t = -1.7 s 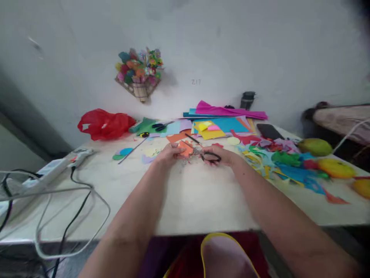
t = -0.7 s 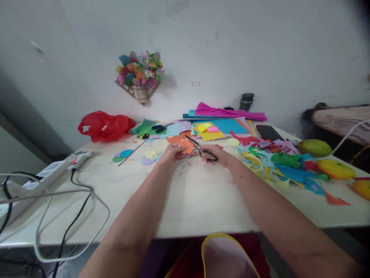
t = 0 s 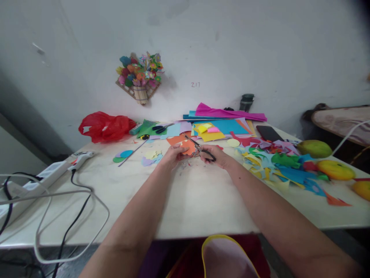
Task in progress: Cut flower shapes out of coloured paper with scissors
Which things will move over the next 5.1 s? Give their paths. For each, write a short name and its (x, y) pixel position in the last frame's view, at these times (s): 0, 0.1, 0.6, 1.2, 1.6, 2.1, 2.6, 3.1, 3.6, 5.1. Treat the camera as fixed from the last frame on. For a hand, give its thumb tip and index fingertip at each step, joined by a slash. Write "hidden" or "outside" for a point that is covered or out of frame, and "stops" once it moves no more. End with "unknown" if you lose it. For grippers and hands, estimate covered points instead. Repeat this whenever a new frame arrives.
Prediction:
orange paper flower: (188, 148) (188, 148) (189, 148) (189, 147) (188, 147) (187, 150) (193, 158) (191, 153) (187, 149) (185, 147)
left hand: (189, 149)/(187, 148) (189, 149)/(187, 148) (190, 148)/(189, 147) (190, 147)/(186, 148) (188, 148)/(186, 147) (187, 151)/(185, 150) (192, 160)/(192, 159) (191, 155)/(191, 153) (189, 150)/(184, 150) (186, 149)/(181, 150)
right hand: (197, 155)/(199, 154) (196, 155)/(198, 154) (194, 155)/(198, 153) (193, 154)/(196, 153) (192, 154)/(196, 153) (193, 155)/(197, 152) (196, 152)/(197, 146) (196, 153)/(197, 146) (196, 153)/(199, 148) (196, 157)/(199, 157)

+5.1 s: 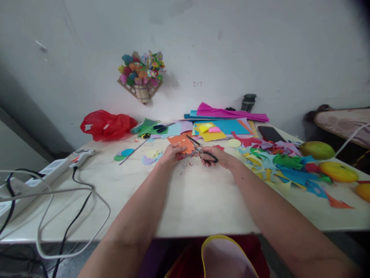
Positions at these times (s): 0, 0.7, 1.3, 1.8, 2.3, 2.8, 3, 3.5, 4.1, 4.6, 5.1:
black-handled scissors: (203, 154) (203, 154) (204, 154) (203, 154) (203, 153) (202, 152) (202, 152) (200, 152) (200, 152) (200, 152) (204, 144)
orange paper flower: (186, 147) (186, 147) (185, 147) (186, 147) (187, 147) (189, 149) (190, 149) (190, 149) (189, 149) (188, 150) (192, 156)
left hand: (187, 149)/(182, 149) (187, 149)/(185, 148) (186, 149)/(184, 148) (186, 148)/(184, 148) (187, 149)/(187, 148) (189, 150)/(190, 148) (190, 151)/(190, 149) (190, 150)/(188, 150) (188, 150)/(188, 147) (188, 151)/(186, 150) (192, 158)/(193, 157)
right hand: (197, 156)/(199, 157) (196, 157)/(199, 157) (198, 156)/(199, 157) (198, 159)/(198, 156) (197, 158)/(199, 155) (197, 157)/(198, 155) (196, 156)/(197, 155) (193, 156)/(197, 153) (192, 157)/(196, 154) (192, 157)/(197, 154) (197, 151)/(201, 144)

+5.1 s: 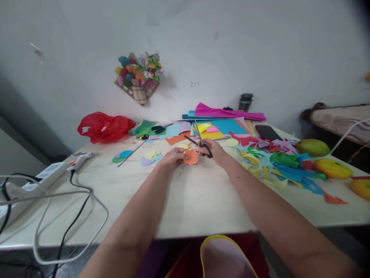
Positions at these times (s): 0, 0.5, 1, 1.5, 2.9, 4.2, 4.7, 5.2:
black-handled scissors: (202, 144) (200, 146) (200, 146) (201, 151) (200, 154) stops
orange paper flower: (190, 157) (190, 154) (188, 151) (183, 146) stops
left hand: (190, 159)/(191, 157) (189, 157)/(189, 156) (188, 152)/(183, 152) (183, 148)/(177, 150) (183, 148)/(179, 148) (182, 148)/(179, 148) unknown
right hand: (195, 151)/(199, 144) (195, 153)/(196, 145) (194, 152)/(196, 146) (194, 152)/(198, 155) (193, 157)/(196, 158) stops

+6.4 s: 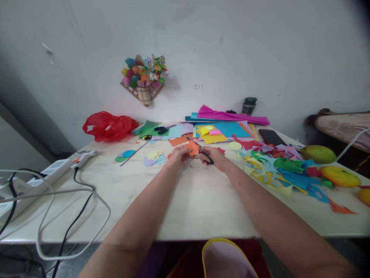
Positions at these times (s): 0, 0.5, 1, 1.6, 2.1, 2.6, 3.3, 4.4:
orange paper flower: (193, 148) (193, 148) (192, 147) (193, 152) (199, 160) (195, 153) (187, 148) (187, 149)
left hand: (192, 150)/(191, 149) (193, 149)/(191, 149) (192, 149)/(185, 151) (193, 153)/(185, 155) (198, 162)/(192, 161) (194, 154)/(187, 153) (187, 149)/(180, 151) (187, 150)/(180, 151)
right hand: (196, 157)/(198, 154) (194, 156)/(198, 154) (193, 157)/(197, 154) (196, 153)/(201, 149) (199, 154)/(200, 146) (200, 155)/(201, 147) (197, 154)/(200, 156) (196, 161)/(199, 160)

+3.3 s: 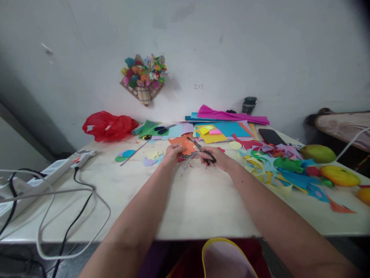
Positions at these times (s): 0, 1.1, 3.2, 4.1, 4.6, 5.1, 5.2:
left hand: (187, 149)/(180, 151) (187, 150)/(180, 151) (185, 148)/(180, 149) (191, 148)/(188, 148) (192, 147)/(187, 150) stops

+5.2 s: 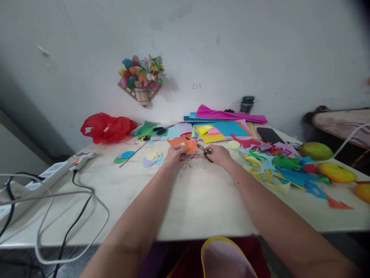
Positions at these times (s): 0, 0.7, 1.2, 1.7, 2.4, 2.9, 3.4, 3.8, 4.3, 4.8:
black-handled scissors: (205, 151) (208, 161) (208, 161) (208, 161) (208, 161) (208, 161) (208, 161) (208, 161) (208, 161) (204, 157)
orange paper flower: (190, 147) (195, 149) (199, 153) (203, 144) hidden hidden (226, 154) (226, 154) hidden hidden
pale yellow paper flower: hidden hidden hidden (199, 154) (195, 150) (195, 150) (193, 154) (194, 152) (191, 147) (187, 145)
left hand: (190, 148)/(184, 152) (195, 150)/(186, 154) (200, 155)/(192, 158) (201, 157)/(192, 157) (197, 153)/(189, 157) (185, 138)/(189, 151) (191, 144)/(192, 149) (196, 151)/(192, 145) (195, 150)/(193, 150) (191, 148)/(189, 147)
right hand: (201, 156)/(205, 153) (203, 149)/(202, 149) (197, 152)/(204, 155) (205, 140)/(209, 150) (201, 145)/(202, 151) (198, 151)/(202, 154) (199, 152)/(197, 151) (196, 149)/(199, 152) (201, 145)/(202, 152) (207, 160)/(206, 153)

